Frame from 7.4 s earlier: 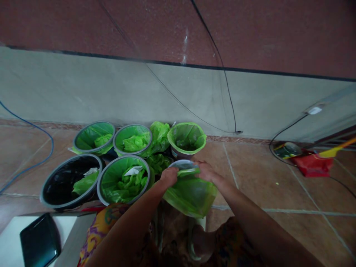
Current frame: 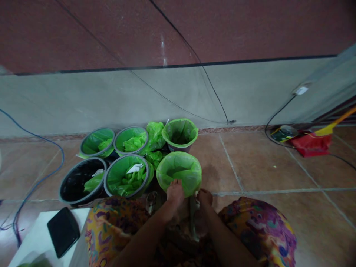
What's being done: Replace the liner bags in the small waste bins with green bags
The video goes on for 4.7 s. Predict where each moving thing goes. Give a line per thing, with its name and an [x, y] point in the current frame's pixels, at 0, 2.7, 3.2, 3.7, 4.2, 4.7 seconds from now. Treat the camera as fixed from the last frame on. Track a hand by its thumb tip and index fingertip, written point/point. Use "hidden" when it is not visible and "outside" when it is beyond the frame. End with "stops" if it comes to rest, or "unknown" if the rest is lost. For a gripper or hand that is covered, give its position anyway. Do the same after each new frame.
left hand: [182, 190]/[183, 184] [173, 155]/[173, 154] [170, 159]/[168, 149] [168, 151]/[165, 150] [181, 150]/[179, 152] [171, 161]/[170, 158]
right hand: [198, 187]/[196, 188] [184, 157]/[182, 157] [192, 161]/[192, 163] [199, 171]/[206, 172] [196, 154]/[193, 158] [197, 164]/[197, 160]

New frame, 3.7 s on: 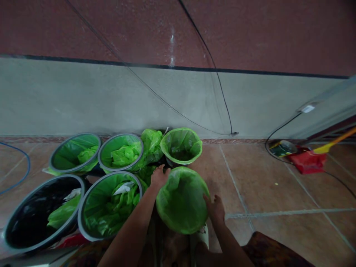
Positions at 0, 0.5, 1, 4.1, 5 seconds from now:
translucent green liner bag: [182, 200] [187, 200] [184, 201] [190, 199] [188, 200]
left hand: [168, 169]/[164, 166] [183, 167]/[180, 168] [171, 180]/[169, 176] [163, 192]/[167, 186] [170, 185]/[163, 176]
right hand: [205, 195]/[211, 195] [201, 173]/[197, 176] [200, 185]/[201, 179] unknown

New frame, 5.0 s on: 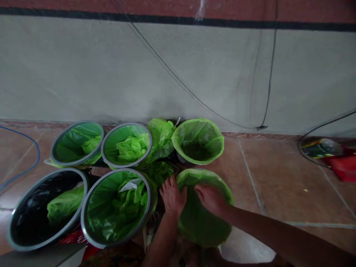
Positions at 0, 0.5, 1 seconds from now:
left hand: [183, 187]/[174, 176] [190, 168]/[191, 169] [190, 165]/[189, 164]
right hand: [197, 191]/[196, 194] [209, 168]/[205, 171] [210, 165]/[206, 166]

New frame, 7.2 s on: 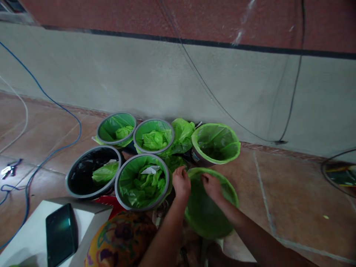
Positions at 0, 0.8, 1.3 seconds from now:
left hand: [184, 172]/[186, 167] [193, 179]/[191, 174] [188, 175]/[188, 177]

